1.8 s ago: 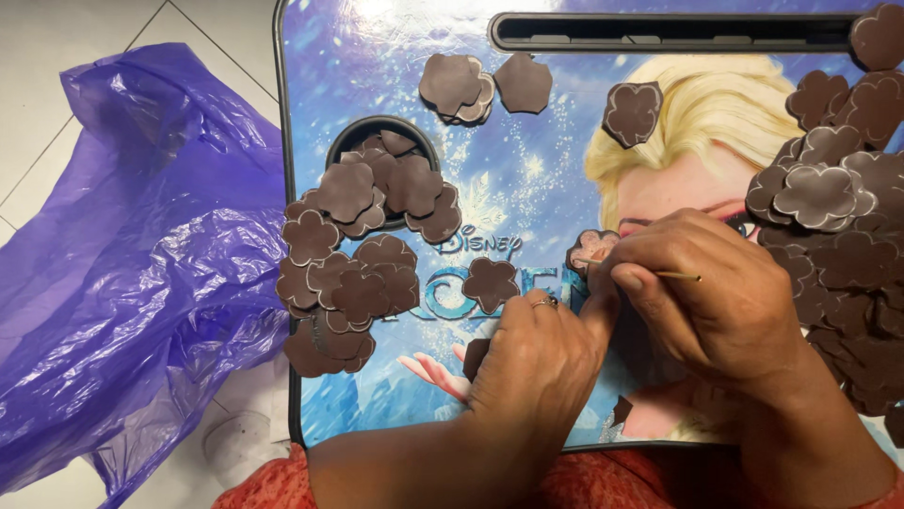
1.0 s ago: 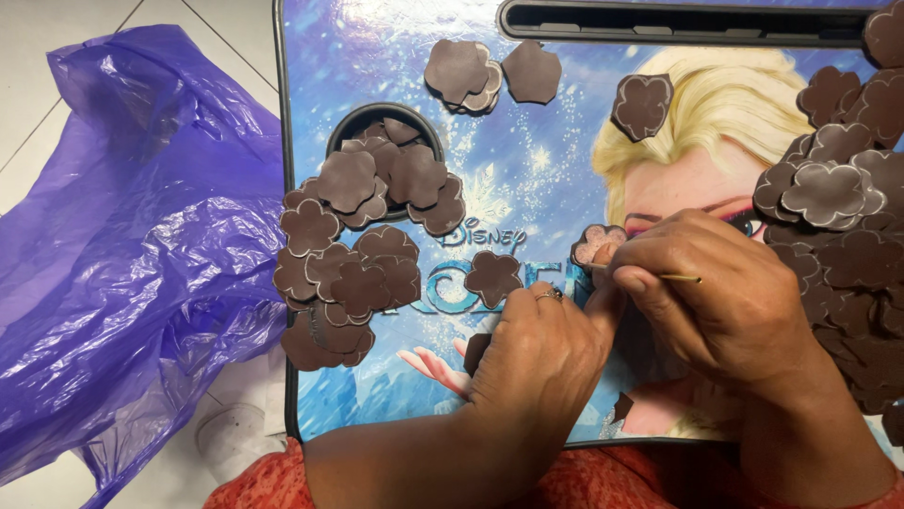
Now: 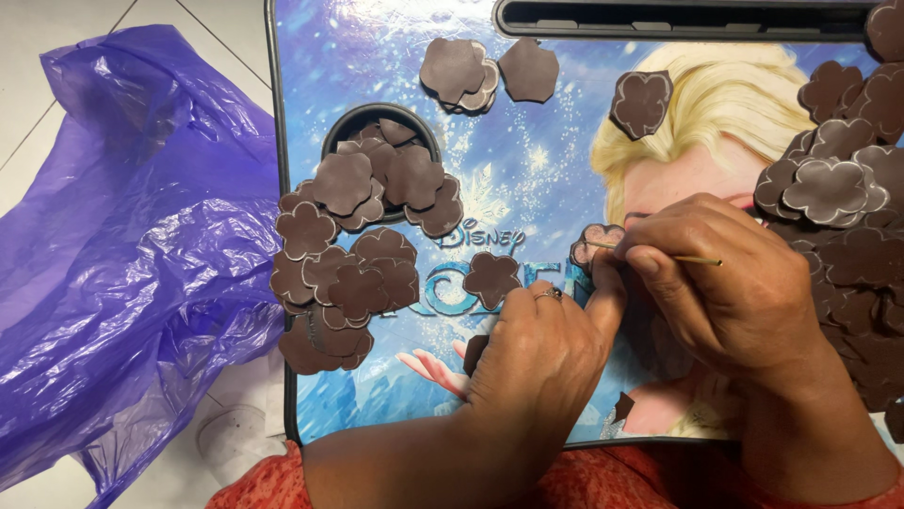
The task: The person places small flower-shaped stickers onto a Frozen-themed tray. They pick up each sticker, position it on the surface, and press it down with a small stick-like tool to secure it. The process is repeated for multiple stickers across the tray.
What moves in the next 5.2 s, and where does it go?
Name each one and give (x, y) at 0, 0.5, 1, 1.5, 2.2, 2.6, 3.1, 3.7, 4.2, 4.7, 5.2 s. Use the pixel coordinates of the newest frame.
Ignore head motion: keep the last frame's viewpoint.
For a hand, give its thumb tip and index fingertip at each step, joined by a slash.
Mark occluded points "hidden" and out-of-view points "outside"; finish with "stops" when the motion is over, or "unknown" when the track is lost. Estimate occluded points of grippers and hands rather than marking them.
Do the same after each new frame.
thin wooden stick tool: (658, 254) (676, 241) (673, 240) (676, 244) (679, 238) (672, 241) (676, 239) (680, 243) (676, 253) (666, 260) (659, 271)
left hand: (570, 328)/(583, 269) (566, 324)/(584, 269) (572, 322)/(584, 268) (574, 322)/(589, 261) (578, 321)/(582, 265) (566, 326)/(588, 248) (590, 325)/(595, 253) (557, 316)/(595, 242) (574, 313)/(595, 255) (531, 331)/(595, 242) (570, 280)/(615, 238)
right hand: (632, 244)/(633, 238) (643, 225)/(648, 223) (645, 228)/(649, 226) (645, 230)/(648, 228) (655, 219)/(657, 224) (645, 231)/(650, 229) (645, 226)/(651, 224) (646, 232)/(646, 226) (653, 257)/(657, 248) (641, 264)/(654, 261) (624, 276)/(644, 267)

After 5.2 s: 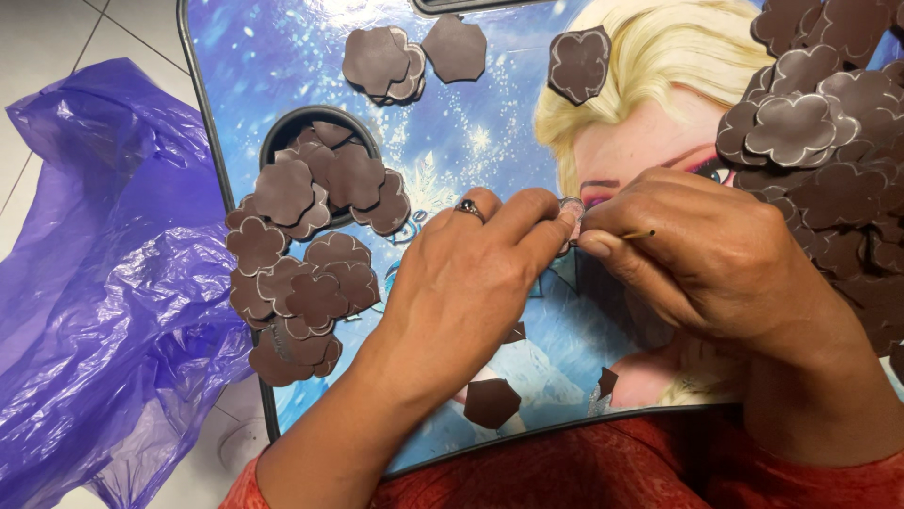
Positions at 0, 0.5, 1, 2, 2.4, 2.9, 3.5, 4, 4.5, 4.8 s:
thin wooden stick tool: (621, 236) (621, 235) (620, 237) (609, 252) (617, 246) (619, 247) (613, 247) (666, 191) (624, 217) (620, 220)
left hand: (534, 257)/(573, 208) (566, 231)/(550, 230) (569, 233)/(552, 225) (560, 235)/(564, 219) (566, 231)/(550, 227) (554, 224)/(559, 214) (553, 230)/(555, 214) (537, 254)/(558, 219) (529, 273)/(564, 212) (530, 270)/(562, 208)
right hand: (586, 246)/(606, 234) (586, 245)/(607, 234) (588, 249)/(605, 237) (578, 263)/(583, 246) (583, 258)/(598, 240) (582, 254)/(591, 245) (578, 256)/(582, 229) (640, 183)/(653, 192) (600, 227)/(607, 214) (592, 233)/(600, 216)

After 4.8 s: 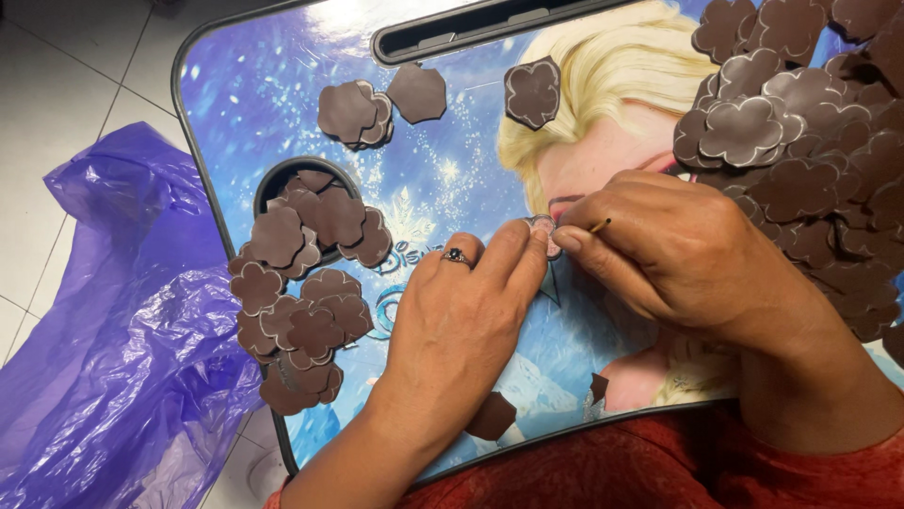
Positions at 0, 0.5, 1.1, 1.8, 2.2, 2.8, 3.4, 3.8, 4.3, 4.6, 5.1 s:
thin wooden stick tool: (590, 230) (688, 172) (572, 174) hidden hidden (643, 210) (639, 222) (645, 216) (648, 218) stops
pink flower-shaped template: (544, 235) (536, 235) (443, 150) (513, 199) (600, 243) (588, 235) (580, 245) (587, 242) stops
brown flower cutout: hidden (531, 238) (522, 214) (799, 195) (715, 216) stops
plain brown cutout: (339, 218) (339, 218) (339, 218) (339, 218) (339, 218) (339, 218) (344, 217) (335, 210) (319, 206) (282, 184) (315, 202)
left hand: (514, 285)/(538, 224) (543, 256)/(516, 200) (438, 154)/(420, 146) (500, 190)/(494, 174) (581, 244)/(582, 222) (282, 139)/(277, 114) (344, 195)/(333, 174) (306, 195)/(315, 180) (307, 202)/(298, 176) (284, 183)/(248, 147) (390, 242)/(372, 215)
right hand: (566, 245)/(572, 229) (655, 156)/(633, 178) (547, 221)/(553, 180) (818, 191)/(818, 156) (649, 260)/(657, 192) (605, 231)/(590, 234) (597, 238)/(581, 238) (599, 238)/(585, 245) (605, 237)/(588, 235) (607, 241)/(590, 238) (604, 245)/(587, 240)

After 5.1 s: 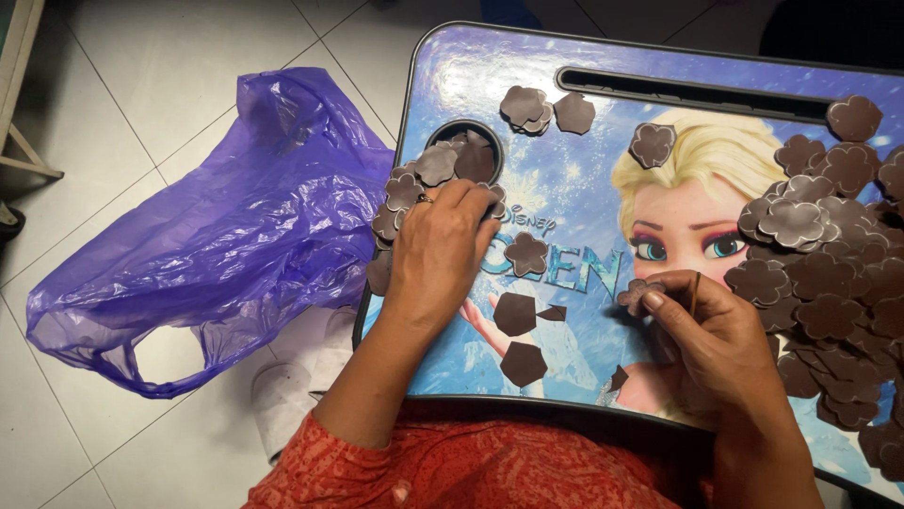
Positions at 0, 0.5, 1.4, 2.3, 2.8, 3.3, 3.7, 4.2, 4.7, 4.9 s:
thin wooden stick tool: (695, 296) (723, 294) (648, 279) (643, 284) (643, 292) (643, 300) (642, 296) stops
pink flower-shaped template: (638, 297) (652, 287) (590, 286) stops
brown flower cutout: (492, 202) (583, 276) hidden (583, 291) (591, 288) (585, 288) (586, 286) stops
left hand: (497, 225)/(495, 199) (566, 265)/(565, 233) (575, 309)/(567, 276) (570, 298)/(566, 274) (567, 311)/(581, 285) (569, 299)/(571, 273) (567, 299)/(568, 278) (565, 304)/(569, 282) (560, 315)/(582, 278) (594, 341)/(591, 288)
right hand: (654, 299)/(640, 291) (670, 290)/(668, 267) (604, 282)/(606, 266) (603, 285)/(605, 266) (623, 303)/(630, 271) (613, 307)/(614, 271) (614, 307)/(614, 273) (604, 311)/(615, 270) (606, 306)/(615, 270) (608, 302)/(616, 268)

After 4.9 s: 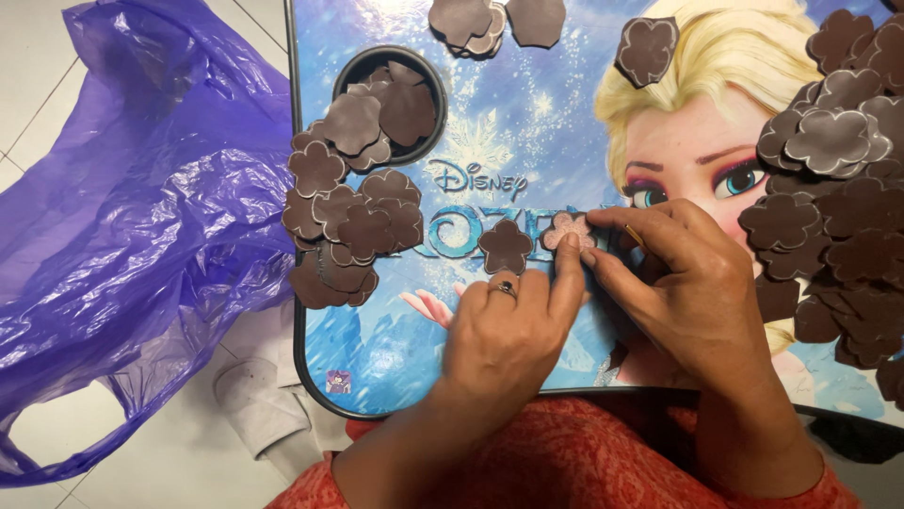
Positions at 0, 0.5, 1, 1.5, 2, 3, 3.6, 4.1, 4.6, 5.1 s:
thin wooden stick tool: (634, 238) (646, 235) (646, 235) (646, 235) (654, 228) (645, 229) (640, 233) (775, 243) (625, 261) (627, 262)
pink flower-shaped template: (569, 235) (575, 231) (575, 231) (577, 231) (576, 232) (574, 232) (575, 234) (577, 232) (589, 226) (591, 225)
left hand: (577, 298)/(568, 238) (596, 303)/(573, 235) (596, 301)/(575, 237) (596, 305)/(576, 236) (594, 304)/(579, 238) (559, 256)/(548, 236) (547, 265)/(560, 219) (571, 282)/(575, 242) (570, 299)/(563, 305) (572, 296)/(561, 306)
right hand: (590, 251)/(597, 210) (596, 248)/(603, 208) (616, 250)/(627, 207) (612, 250)/(611, 212) (603, 249)/(607, 202) (595, 253)/(599, 205) (592, 253)/(596, 203) (747, 219)/(697, 223) (595, 243)/(594, 240) (596, 243)/(597, 246)

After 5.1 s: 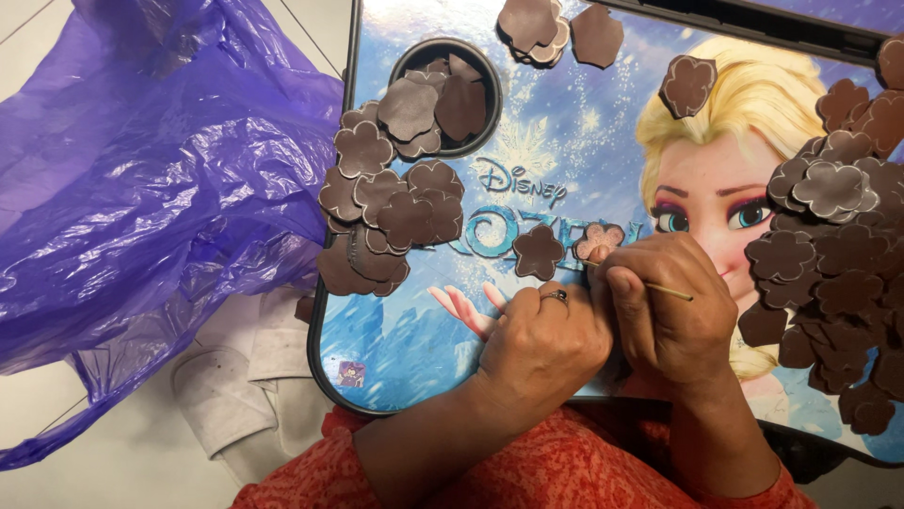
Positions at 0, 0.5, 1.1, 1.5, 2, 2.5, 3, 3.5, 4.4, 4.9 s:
thin wooden stick tool: (640, 281) (650, 268) (688, 260) (671, 256) (666, 261) (667, 262) (677, 265) (669, 278) (662, 285) (649, 295)
left hand: (573, 310)/(563, 318) (577, 309)/(573, 293) (583, 302)/(584, 270) (579, 295)/(584, 269) (572, 295)/(582, 266) (567, 297)/(598, 240) (566, 296)/(599, 237) (565, 296)/(601, 234) (567, 294)/(606, 232) (561, 282)/(591, 244)
right hand: (614, 261)/(611, 264) (627, 246)/(621, 252) (666, 231)/(647, 236) (658, 233)/(639, 246) (647, 237)/(632, 248) (647, 238)/(635, 246) (661, 238)/(645, 255) (653, 251)/(643, 262) (641, 261)/(632, 271) (622, 273)/(616, 278)

